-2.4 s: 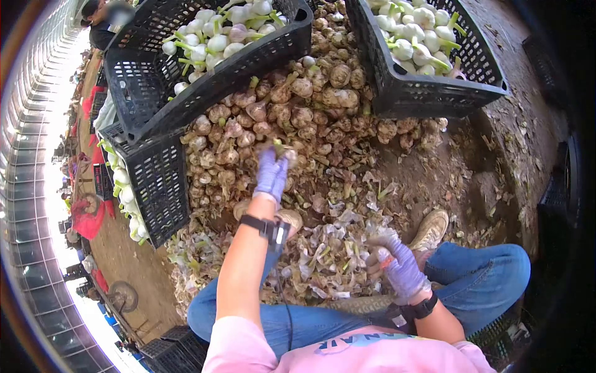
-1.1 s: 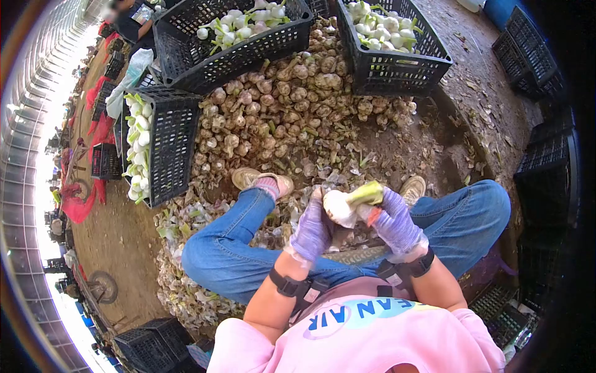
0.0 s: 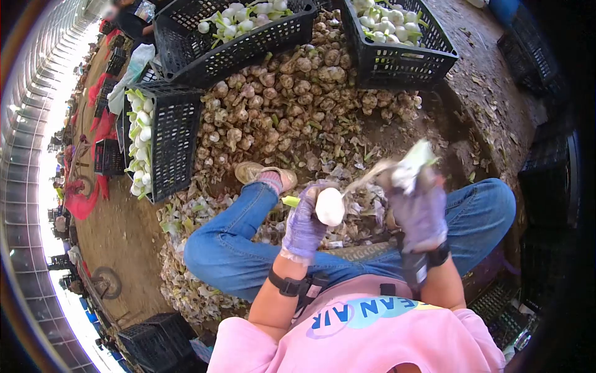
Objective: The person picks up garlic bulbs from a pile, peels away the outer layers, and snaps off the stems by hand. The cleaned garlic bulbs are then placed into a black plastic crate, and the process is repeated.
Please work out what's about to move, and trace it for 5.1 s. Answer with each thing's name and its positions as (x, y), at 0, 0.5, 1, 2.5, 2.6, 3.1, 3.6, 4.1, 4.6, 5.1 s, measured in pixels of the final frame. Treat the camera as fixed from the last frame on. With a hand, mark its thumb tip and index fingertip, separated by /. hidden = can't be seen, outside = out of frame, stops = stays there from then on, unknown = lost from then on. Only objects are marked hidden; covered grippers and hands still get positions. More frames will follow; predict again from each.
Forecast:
garlic bulb with green stem: (330, 206) (331, 206) (383, 7) hidden hidden hidden hidden hidden hidden hidden
garlic bulb with green stem: hidden hidden hidden (347, 205) (338, 209) (346, 193) (334, 190) (342, 181) hidden hidden
left hand: (309, 187)/(329, 184) (322, 194)/(333, 186) (307, 62)/(302, 56) (354, 218)/(343, 184) (333, 198)/(346, 187) (329, 194)/(346, 175) (308, 187)/(322, 168) (321, 172)/(335, 168) (308, 120)/(298, 115) (278, 126)/(274, 129)
right hand: (422, 175)/(398, 161) (353, 208)/(347, 193) (358, 189)/(356, 187) (370, 201)/(362, 192) (365, 211)/(356, 201) (394, 192)/(364, 182) (430, 178)/(400, 174) (356, 194)/(357, 182) (359, 177)/(361, 174) (357, 169)/(354, 162)

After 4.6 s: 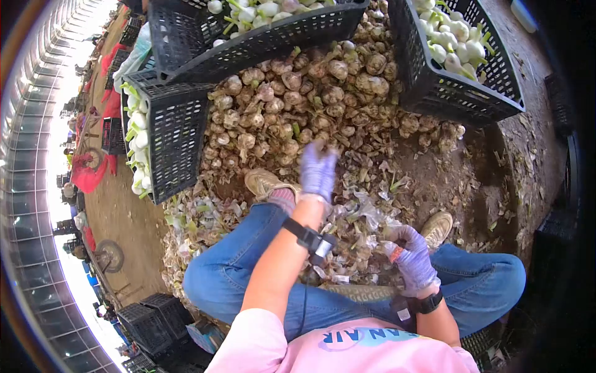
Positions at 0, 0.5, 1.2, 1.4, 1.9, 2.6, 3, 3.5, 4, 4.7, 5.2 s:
garlic bulb with green stem: (291, 147) (295, 146) (366, 343) (350, 362) outside (240, 362) (341, 290) hidden hidden hidden hidden
garlic bulb with long green stem: hidden hidden hidden hidden hidden hidden hidden (285, 159) (312, 190) (321, 302) (331, 290)
left hand: (337, 152)/(326, 141) (299, 144)/(294, 144) (374, 319)/(372, 292) (364, 341)/(362, 305) (313, 365)/(342, 326) (235, 350)/(229, 315) (330, 264)/(337, 206) (296, 164)/(285, 157) (315, 207)/(300, 176) (329, 333)/(312, 283) (309, 300)/(333, 267)
right hand: (385, 246)/(387, 239) (385, 236)/(383, 221) (386, 307)/(385, 295) (380, 329)/(378, 316) (386, 356)/(359, 322) (436, 342)/(418, 322) (352, 275)/(355, 253) (358, 234)/(353, 229) (348, 247)/(347, 229) (349, 301)/(347, 282) (400, 269)/(360, 258)

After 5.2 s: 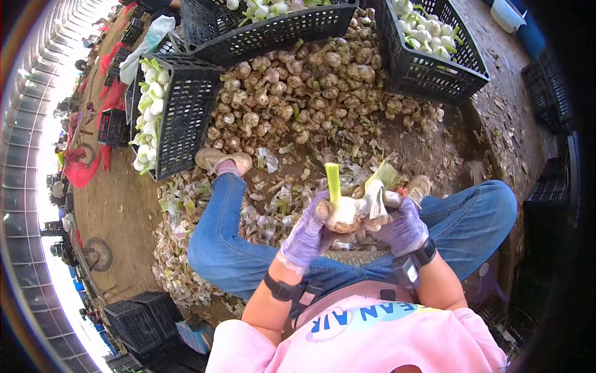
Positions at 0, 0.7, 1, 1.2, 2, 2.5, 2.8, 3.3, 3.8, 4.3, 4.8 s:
garlic bulb with long green stem: (343, 214) (337, 202) (326, 194) (326, 191) (335, 194) (333, 203) (341, 215) (338, 213) (334, 213) (326, 209) (341, 208)
left hand: (327, 207)/(342, 193) (314, 204)/(316, 187) (304, 196)/(307, 188) (305, 196)/(306, 190) (340, 210)/(325, 199) (349, 215)/(320, 173) (349, 233)/(328, 187) (347, 233)/(331, 192) (332, 209)/(327, 187) (324, 224)/(319, 179) (337, 223)/(342, 200)
right hand: (402, 187)/(364, 190) (365, 203)/(343, 194) (381, 179)/(369, 165) (352, 216)/(351, 188) (356, 191)/(355, 180) (345, 211)/(346, 200) (354, 198)/(350, 182) (356, 201)/(351, 194) (377, 200)/(352, 191) (369, 191)/(364, 170) (359, 196)/(360, 191)

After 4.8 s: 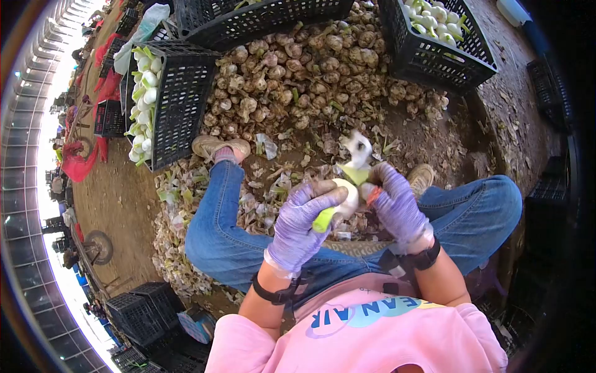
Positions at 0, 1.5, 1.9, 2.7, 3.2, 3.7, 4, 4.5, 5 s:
garlic bulb with long green stem: (343, 198) (316, 184) (329, 187) outside stops
garlic bulb with dry brown stem: hidden hidden hidden hidden hidden (345, 84) (358, 178) (347, 189) (338, 179)
left hand: (340, 217)/(346, 193) (293, 180)/(299, 171) (311, 177)/(312, 168) (271, 47)/(268, 37) (277, 69)/(283, 55) (363, 103)/(342, 60) (376, 225)/(342, 151) (360, 233)/(334, 162) (313, 156)/(337, 155)
right hand: (364, 188)/(364, 182) (360, 184)/(359, 155) (351, 181)/(351, 172) (363, 177)/(359, 169) (393, 187)/(391, 180) (377, 165)/(363, 157) (390, 183)/(380, 158) (379, 193)/(367, 171) (359, 190)/(355, 182)

